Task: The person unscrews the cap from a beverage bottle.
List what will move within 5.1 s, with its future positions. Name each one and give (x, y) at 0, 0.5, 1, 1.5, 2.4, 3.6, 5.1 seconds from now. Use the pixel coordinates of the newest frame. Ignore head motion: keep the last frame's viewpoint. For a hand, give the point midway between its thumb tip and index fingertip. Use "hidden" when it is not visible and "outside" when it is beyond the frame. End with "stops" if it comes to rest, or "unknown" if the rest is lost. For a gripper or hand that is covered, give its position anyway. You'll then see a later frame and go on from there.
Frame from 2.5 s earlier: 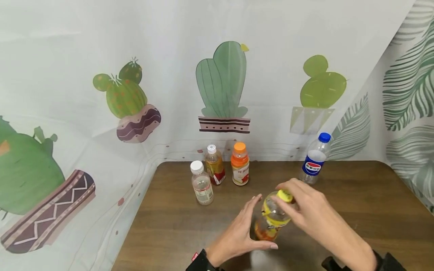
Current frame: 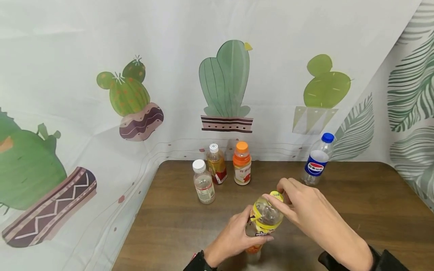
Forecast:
right hand: (269, 197) (269, 195) (265, 198) (269, 186) (271, 197) (272, 198) (272, 191)

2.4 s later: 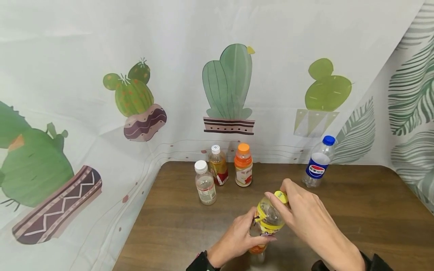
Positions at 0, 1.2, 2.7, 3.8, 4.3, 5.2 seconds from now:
yellow-labeled iced tea bottle: (267, 223) (267, 220) (266, 219) (266, 215) (267, 214) (268, 212)
left hand: (267, 224) (266, 223) (266, 222) (268, 217) stops
right hand: (272, 197) (273, 198) (273, 191) (268, 193) (271, 186) (277, 189)

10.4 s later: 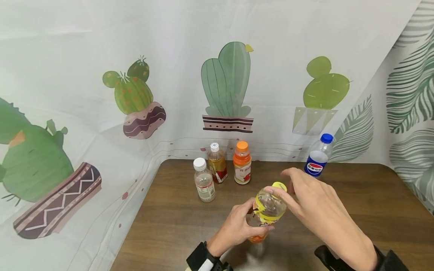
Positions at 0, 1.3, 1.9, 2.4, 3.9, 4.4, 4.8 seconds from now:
right hand: (271, 183) (269, 192) (274, 196) (272, 197) (273, 198) (271, 196) (275, 192)

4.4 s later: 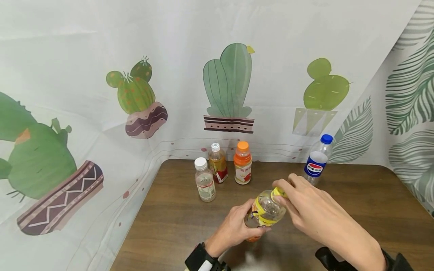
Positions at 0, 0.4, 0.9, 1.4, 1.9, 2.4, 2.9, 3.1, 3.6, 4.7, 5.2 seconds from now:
yellow-labeled iced tea bottle: (264, 214) (262, 214) (258, 211) (257, 209) (256, 209) (256, 209) (255, 208) (255, 208) (255, 207) (251, 206) (251, 204)
yellow bottle cap: (279, 193) (287, 188) (301, 192) (313, 196) (315, 201) (320, 205) (320, 211) (319, 213) (317, 216) (317, 220) (318, 220)
left hand: (264, 217) (262, 216) (258, 214) (258, 213) (257, 212) (256, 211) (256, 211) (256, 211) (256, 211) (252, 207) (253, 205)
right hand: (271, 194) (276, 191) (290, 194) (303, 197) (309, 204) (317, 205) (316, 211) (315, 212) (314, 213) (314, 211) (289, 191)

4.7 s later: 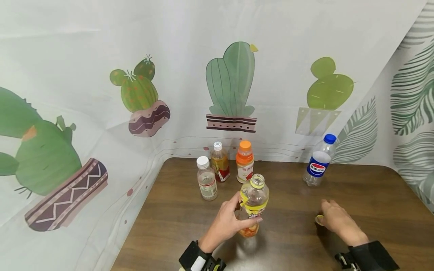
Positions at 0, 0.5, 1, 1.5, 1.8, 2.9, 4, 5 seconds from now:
yellow-labeled iced tea bottle: (252, 205) (253, 203) (254, 204) (256, 204) (258, 204) (291, 190) (326, 185) (328, 187)
left hand: (254, 206) (255, 204) (255, 204) (256, 204) (258, 204) (250, 197) stops
right hand: (316, 211) (292, 191) (257, 197) (256, 197) (257, 197) (293, 182) (331, 177) (333, 178)

